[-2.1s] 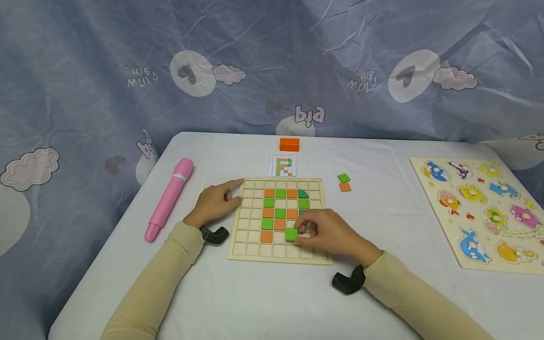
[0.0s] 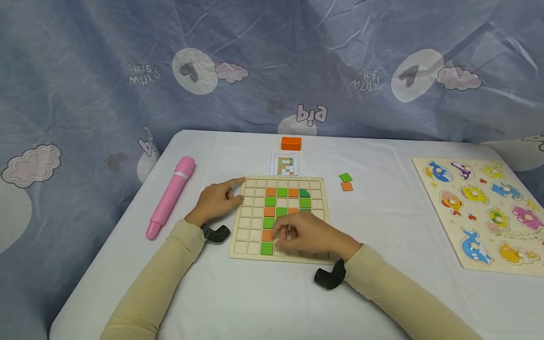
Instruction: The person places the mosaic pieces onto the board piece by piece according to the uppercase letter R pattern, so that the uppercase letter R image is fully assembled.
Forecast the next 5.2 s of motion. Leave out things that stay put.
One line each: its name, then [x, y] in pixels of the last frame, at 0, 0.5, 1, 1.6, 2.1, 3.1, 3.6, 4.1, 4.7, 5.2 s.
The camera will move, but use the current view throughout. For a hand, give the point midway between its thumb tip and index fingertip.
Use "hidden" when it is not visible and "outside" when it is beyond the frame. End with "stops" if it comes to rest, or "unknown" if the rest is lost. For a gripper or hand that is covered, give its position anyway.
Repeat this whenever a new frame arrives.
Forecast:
orange square mosaic tile: [347, 187] [347, 187] [347, 187] [347, 187] [347, 187] [347, 190] [340, 201] [327, 218] [317, 236] [310, 249]
right hand: [282, 244] [315, 212] [350, 189] [361, 186] [359, 188] [357, 193] [353, 205] [338, 224] [328, 241] [322, 253]

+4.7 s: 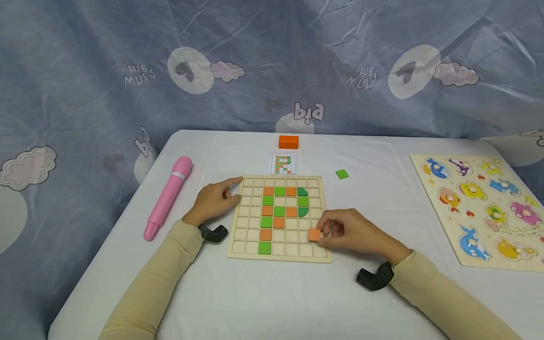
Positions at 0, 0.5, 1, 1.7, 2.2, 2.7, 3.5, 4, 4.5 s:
orange square mosaic tile: [314, 235] [307, 248] stops
right hand: [326, 240] [320, 252] [318, 253] [324, 235] [343, 199] [351, 176] [351, 173] [352, 177] [348, 185]

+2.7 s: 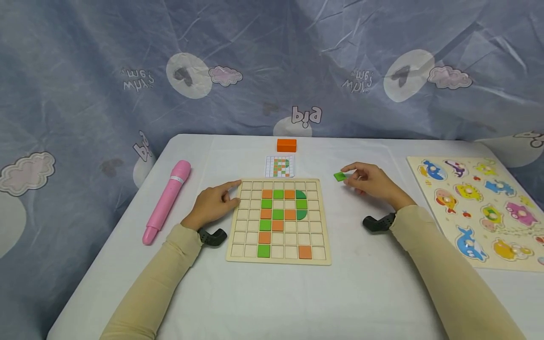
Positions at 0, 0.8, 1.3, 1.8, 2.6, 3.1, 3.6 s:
green square mosaic tile: [340, 177] [340, 176] [340, 177] [335, 185] [313, 213] [299, 228] [291, 237]
right hand: [349, 178] [349, 176] [349, 179] [345, 187] [325, 215] [311, 232] [302, 240]

